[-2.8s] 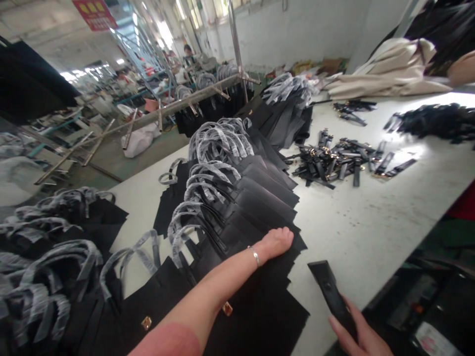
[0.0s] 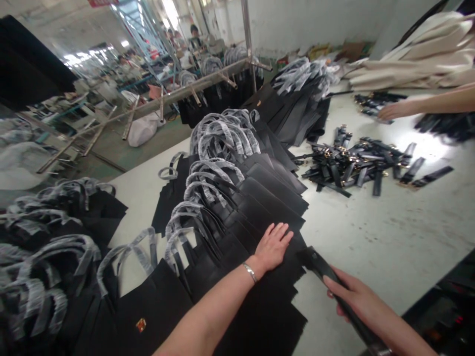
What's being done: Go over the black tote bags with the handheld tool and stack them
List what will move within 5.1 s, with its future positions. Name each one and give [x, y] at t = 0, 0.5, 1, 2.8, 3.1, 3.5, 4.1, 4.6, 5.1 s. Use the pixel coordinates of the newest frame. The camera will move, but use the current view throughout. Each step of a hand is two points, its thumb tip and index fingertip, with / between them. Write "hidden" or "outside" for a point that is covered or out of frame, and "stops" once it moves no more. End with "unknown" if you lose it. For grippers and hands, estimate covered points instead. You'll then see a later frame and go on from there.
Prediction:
black handheld trimmer: [334, 287] [351, 292] [323, 304] hidden [333, 314] [322, 307] [321, 305] [323, 307] [351, 307]
left hand: [287, 244]/[293, 234] [303, 250]/[289, 243] [277, 250]/[278, 240] [308, 268]/[302, 267] [294, 256]/[293, 256] [287, 257]/[290, 253] [283, 254]/[288, 248] [284, 254]/[289, 250] [297, 267]/[296, 263]
right hand: [321, 271]/[316, 265] [346, 286]/[350, 273] [321, 303]/[320, 288] unknown

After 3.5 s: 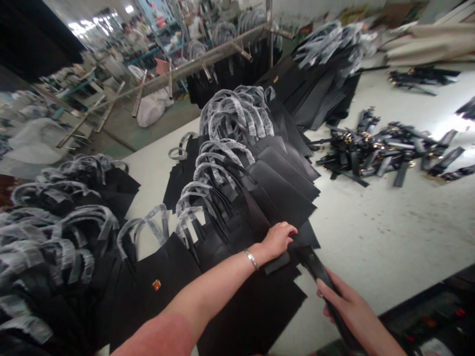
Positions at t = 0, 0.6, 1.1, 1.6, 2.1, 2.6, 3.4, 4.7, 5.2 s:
black handheld trimmer: [325, 286] [324, 284] [326, 286] [355, 289] [341, 292] [334, 271] [339, 252] [340, 233] [354, 226]
left hand: [293, 239]/[297, 236] [290, 237]/[295, 231] [291, 237]/[296, 233] [303, 249]/[302, 246] [295, 233]/[295, 237] [287, 233]/[294, 224] [313, 206]/[309, 208] [299, 197]/[303, 193] [314, 193]/[312, 195]
right hand: [320, 281]/[318, 271] [315, 276]/[316, 266] [321, 283]/[322, 270] [348, 280]/[355, 271] [338, 294]/[341, 279] [324, 257]/[330, 248] [336, 251]/[339, 243] [326, 216]/[324, 214] [350, 221]/[350, 218]

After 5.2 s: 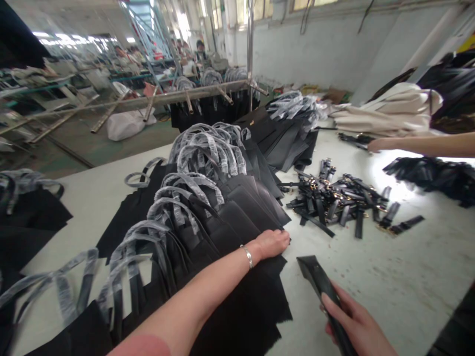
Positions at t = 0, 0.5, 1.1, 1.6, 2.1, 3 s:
black handheld trimmer: [326, 295] [326, 294] [315, 269] [325, 265] [336, 310] outside
left hand: [285, 243]/[283, 244] [287, 235]/[286, 236] [273, 237]/[279, 232] [276, 245]/[278, 237] [267, 308]/[256, 285] outside/[213, 348]
right hand: [321, 290]/[321, 279] [325, 300]/[326, 288] [303, 254]/[300, 249] [307, 247]/[306, 242] [322, 295]/[320, 276] outside/[293, 336]

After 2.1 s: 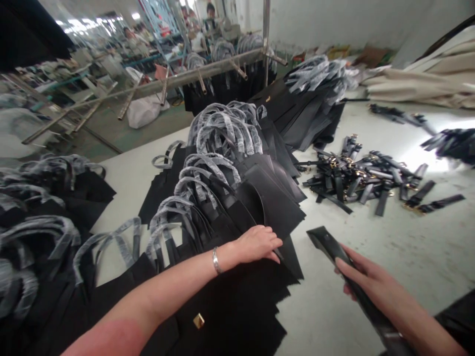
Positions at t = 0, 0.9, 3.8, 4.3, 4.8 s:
black handheld trimmer: [346, 271] [310, 321] hidden outside outside
left hand: [281, 266]/[272, 249] [250, 310]/[237, 289] [235, 345]/[244, 336] outside/[269, 354] outside
right hand: [334, 257]/[333, 245] [301, 309]/[303, 289] unknown

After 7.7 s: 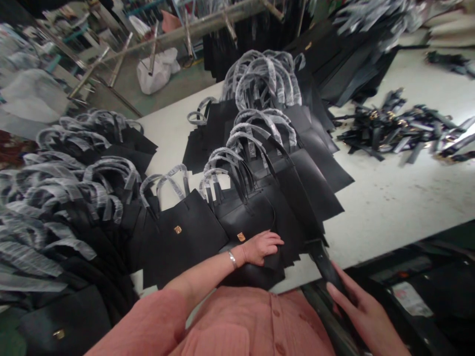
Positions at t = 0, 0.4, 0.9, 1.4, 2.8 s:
black handheld trimmer: [334, 281] [320, 278] [319, 282] [340, 310] [323, 311]
left hand: [269, 262]/[272, 256] [261, 273]/[269, 262] [284, 259]/[282, 256] [291, 270]/[284, 269] [285, 263]/[284, 261]
right hand: [329, 284]/[330, 265] [314, 277]/[317, 262] [315, 287]/[320, 266] [337, 316]/[343, 296] [322, 313]/[323, 290]

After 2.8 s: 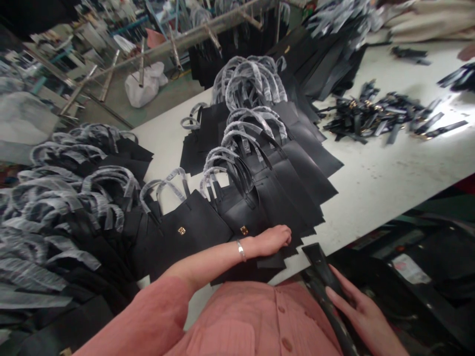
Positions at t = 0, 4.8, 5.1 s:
black tote bags with gold clasp: [183, 233] outside outside
left hand: [289, 247]/[289, 245] [68, 305]/[44, 325] [98, 294]/[72, 311]

